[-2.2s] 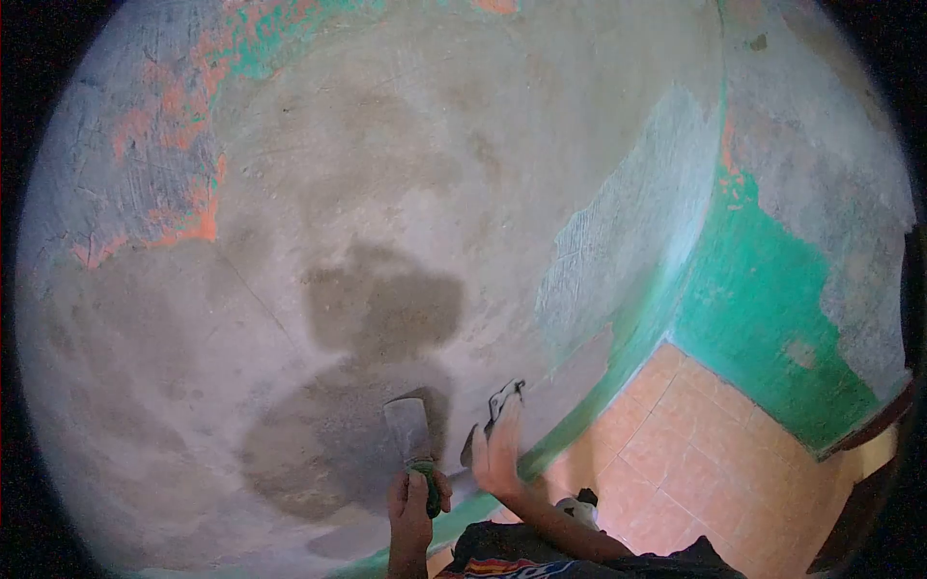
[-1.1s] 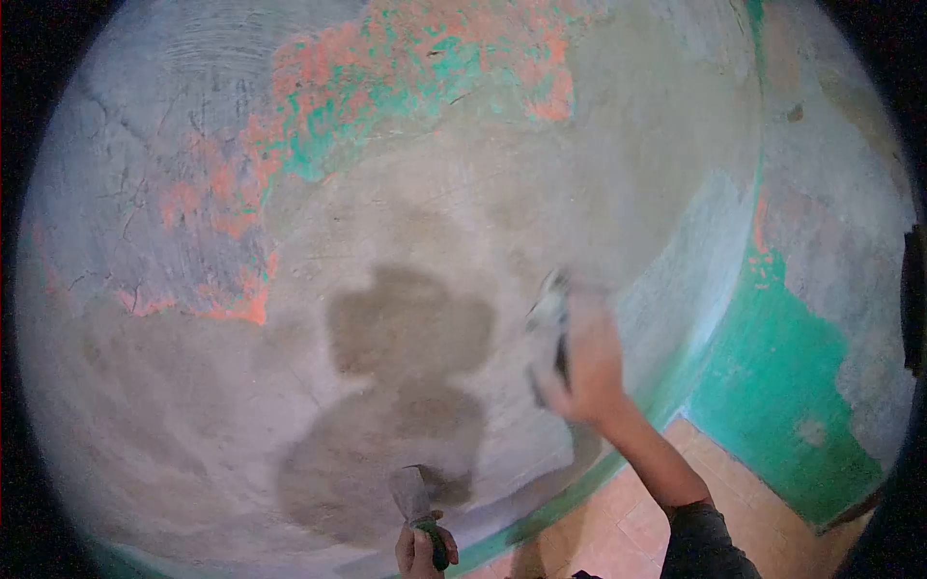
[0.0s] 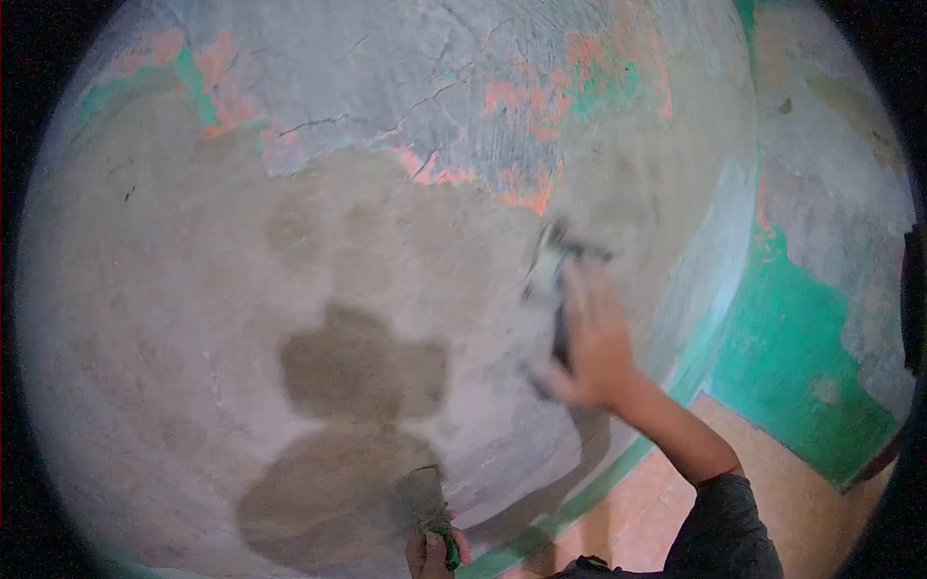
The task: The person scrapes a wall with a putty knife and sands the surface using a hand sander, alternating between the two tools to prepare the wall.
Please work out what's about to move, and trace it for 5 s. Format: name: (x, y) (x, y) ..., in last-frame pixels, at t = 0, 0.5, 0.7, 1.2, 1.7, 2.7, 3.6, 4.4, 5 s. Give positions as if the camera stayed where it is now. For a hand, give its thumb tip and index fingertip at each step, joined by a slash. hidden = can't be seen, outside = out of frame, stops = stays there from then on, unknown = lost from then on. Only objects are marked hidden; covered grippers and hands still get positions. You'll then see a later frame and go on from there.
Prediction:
green-handled putty knife: (436, 518) (412, 532) (408, 538) (410, 538) (415, 526) (423, 523) (447, 534) (441, 528) (384, 545)
hand sander: (559, 263) (580, 346) (497, 464) (568, 435) (548, 392) (418, 352) (588, 355) (609, 401) (484, 413)
left hand: (429, 530)/(449, 538) (406, 548)/(429, 555) (403, 553)/(430, 555) (401, 551)/(426, 539) (409, 541)/(433, 526) (422, 539)/(445, 530) (442, 551)/(462, 541) (436, 538)/(449, 533) (377, 560)/(396, 549)
right hand: (538, 344)/(578, 254) (517, 421)/(568, 359) (482, 497)/(508, 445) (524, 468)/(565, 441) (507, 455)/(542, 398) (406, 439)/(416, 341) (533, 431)/(584, 371) (567, 437)/(600, 411) (476, 459)/(504, 395)

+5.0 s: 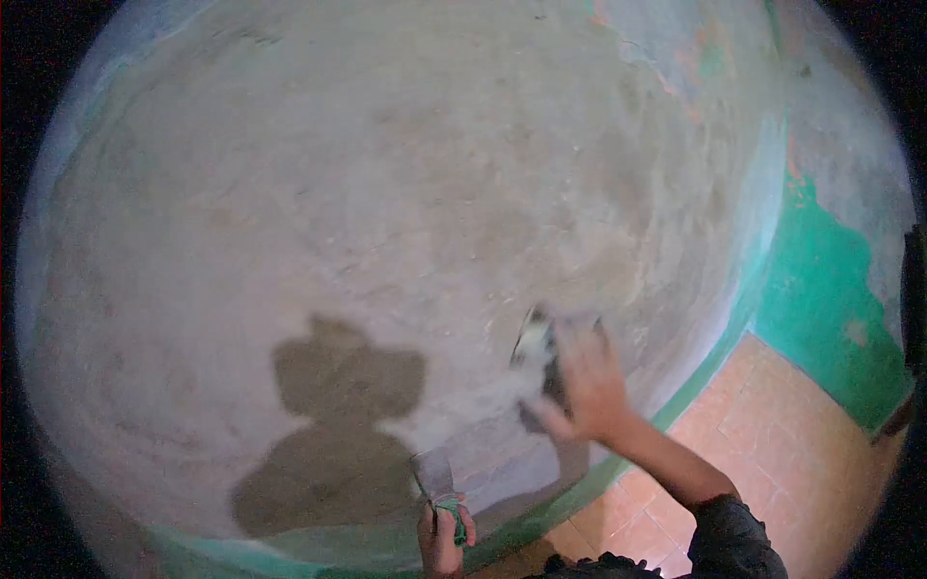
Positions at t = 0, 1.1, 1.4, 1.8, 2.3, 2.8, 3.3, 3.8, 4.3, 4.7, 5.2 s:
green-handled putty knife: (442, 494) (451, 489) (473, 489) (401, 501) (397, 509) (370, 519) (337, 534) (323, 532) (323, 525) (332, 524) (325, 537)
hand sander: (545, 345) (564, 250) (517, 306) (474, 400) (458, 458) (321, 338) (190, 404) (216, 441) (203, 450) (360, 439) (304, 463)
left hand: (435, 509)/(452, 497) (444, 510)/(457, 493) (469, 505)/(488, 502) (402, 509)/(409, 524) (398, 524)/(406, 538) (376, 527)/(397, 529) (341, 545)/(360, 543) (330, 540)/(339, 539) (327, 530)/(336, 530) (336, 531)/(344, 530) (327, 543)/(333, 540)
right hand: (537, 392)/(563, 325) (529, 331)/(567, 258) (497, 373)/(524, 305) (442, 437)/(483, 401) (445, 479)/(475, 449) (328, 410)/(326, 326) (233, 449)/(181, 388) (246, 450)/(208, 432) (231, 461)/(203, 449) (378, 466)/(357, 448) (321, 488)/(301, 468)

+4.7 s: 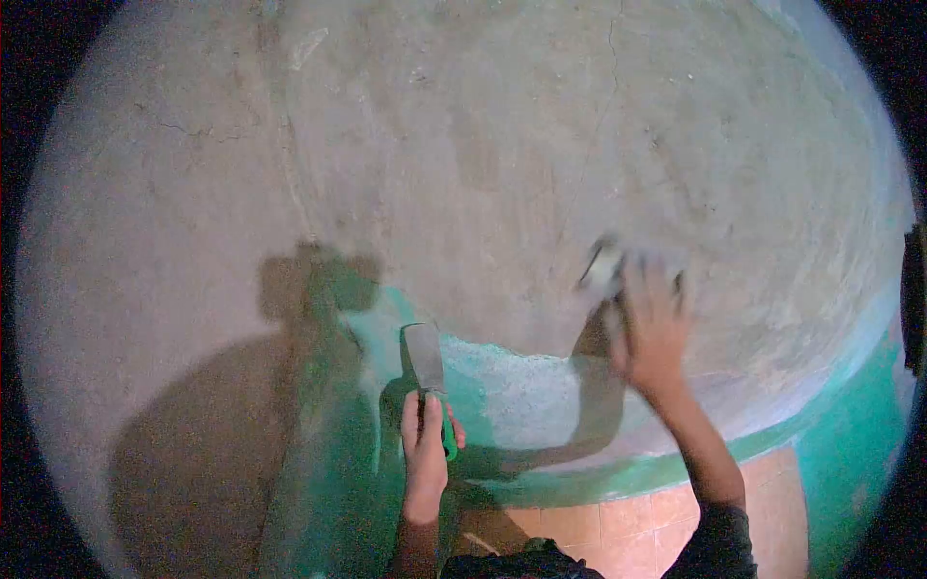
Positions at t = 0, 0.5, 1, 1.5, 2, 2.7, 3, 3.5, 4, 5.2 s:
green-handled putty knife: (432, 385) (416, 398) (341, 443) (288, 549) outside hidden hidden hidden hidden outside
hand sander: (614, 271) (543, 235) (399, 110) (201, 113) (91, 108) hidden hidden hidden hidden (134, 412)
left hand: (433, 398)/(442, 405) (412, 411)/(422, 411) (346, 464)/(355, 455) (303, 569)/(299, 544) outside unknown
right hand: (599, 328)/(602, 281) (526, 300)/(531, 238) (419, 156)/(411, 107) (168, 271)/(183, 143) (64, 285)/(79, 121) unknown

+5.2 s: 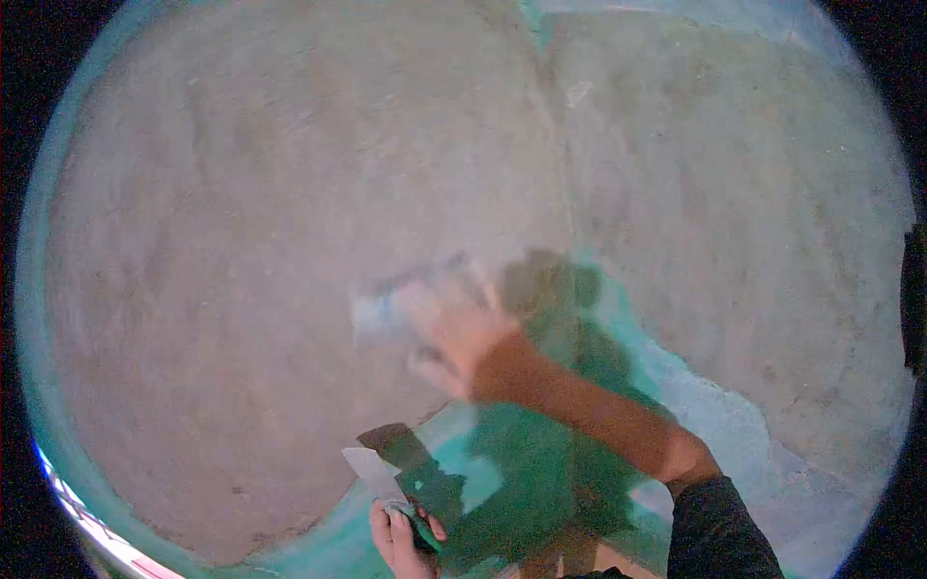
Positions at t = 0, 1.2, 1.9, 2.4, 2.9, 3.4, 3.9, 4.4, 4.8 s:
green-handled putty knife: (390, 496) (530, 401) (643, 387) (727, 420) (750, 437) (759, 443) (776, 441) (818, 443) (831, 456)
hand sander: (410, 301) (585, 198) (797, 308) (892, 351) (844, 427) (833, 459) hidden hidden hidden
left hand: (389, 509)/(395, 501) (529, 406)/(536, 423) (632, 393)/(638, 404) (724, 427)/(720, 430) (745, 438)/(744, 445) (756, 434)/(755, 434) (768, 436)/(767, 463) (811, 437)/(804, 469) (825, 455)/(818, 493)
right hand: (426, 353)/(417, 285) (608, 250)/(597, 203) (783, 348)/(808, 298) (864, 382)/(898, 355) (812, 447)/(852, 435) (807, 472)/(840, 466) (854, 458)/(871, 456) unknown

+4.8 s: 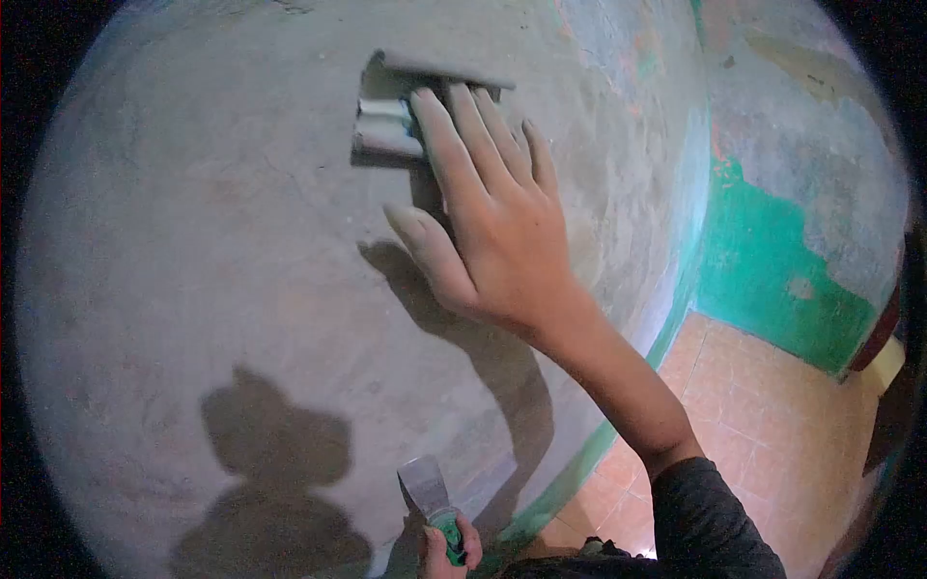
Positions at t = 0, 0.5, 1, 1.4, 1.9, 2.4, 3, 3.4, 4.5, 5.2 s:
green-handled putty knife: (437, 508) (462, 487) (462, 484) (459, 478) (461, 476) (501, 444) (541, 410) (558, 392) (559, 377) (585, 351)
hand sander: (417, 114) (516, 362) (542, 381) (531, 419) (576, 362) (568, 310) (584, 148) (615, 213) (631, 299) (620, 347)
left hand: (427, 523)/(466, 533) (455, 502)/(489, 503) (447, 499)/(481, 500) (442, 494)/(475, 489) (447, 489)/(479, 484) (491, 458)/(522, 448) (542, 430)/(563, 417) (560, 408)/(579, 404) (555, 389)/(575, 395) (581, 357)/(600, 366)
right hand: (389, 236)/(430, 108) (517, 405)/(519, 340) (528, 423)/(548, 373) (522, 444)/(548, 400) (543, 409)/(573, 368) (563, 352)/(562, 297) (600, 191)/(592, 126) (609, 264)/(614, 220) (617, 329)/(629, 311) (613, 359)/(625, 344)

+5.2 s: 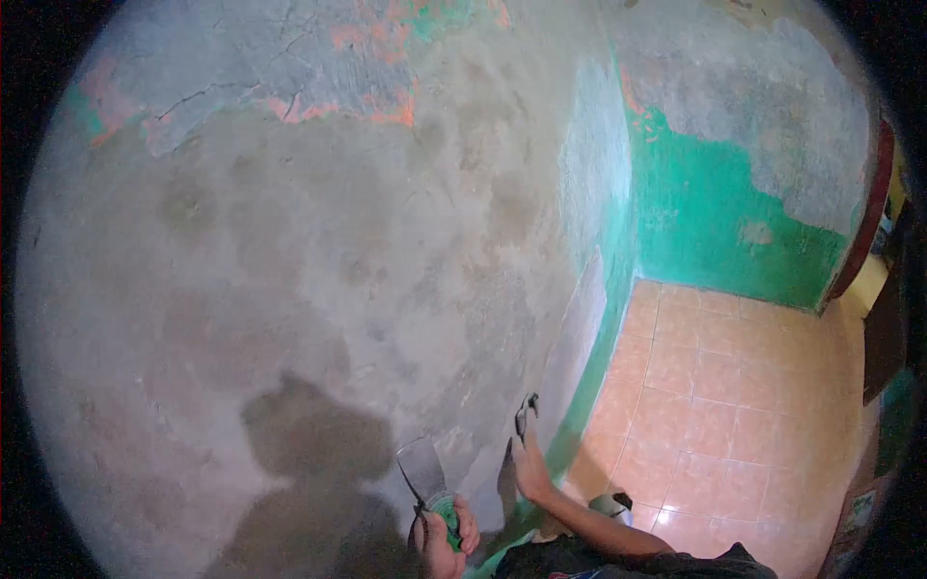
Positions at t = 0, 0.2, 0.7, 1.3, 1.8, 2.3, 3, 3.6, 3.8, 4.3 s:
green-handled putty knife: (435, 494) (447, 483) (476, 449) (511, 411) (513, 411) (503, 402) (515, 384) (549, 327) (564, 304) (577, 268)
hand sander: (526, 414) (523, 356) (523, 193) (494, 137) (539, 314) (560, 299) (570, 248) (543, 70) (533, 97) (558, 93)
left hand: (423, 511)/(464, 502) (437, 497)/(463, 494) (472, 468)/(501, 462) (514, 428)/(537, 409) (504, 433)/(533, 415) (500, 419)/(531, 412) (515, 400)/(538, 399) (554, 334)/(567, 330) (572, 310)/(580, 306) (583, 271)/(593, 274)
right hand: (518, 434)/(534, 406) (522, 384)/(533, 348) (519, 240)/(531, 189) (504, 200)/(496, 142) (543, 337)/(541, 295) (544, 340)/(557, 312) (555, 290)/(566, 254) (547, 108)/(548, 73) (551, 133)/(532, 83) (563, 126)/(560, 89)

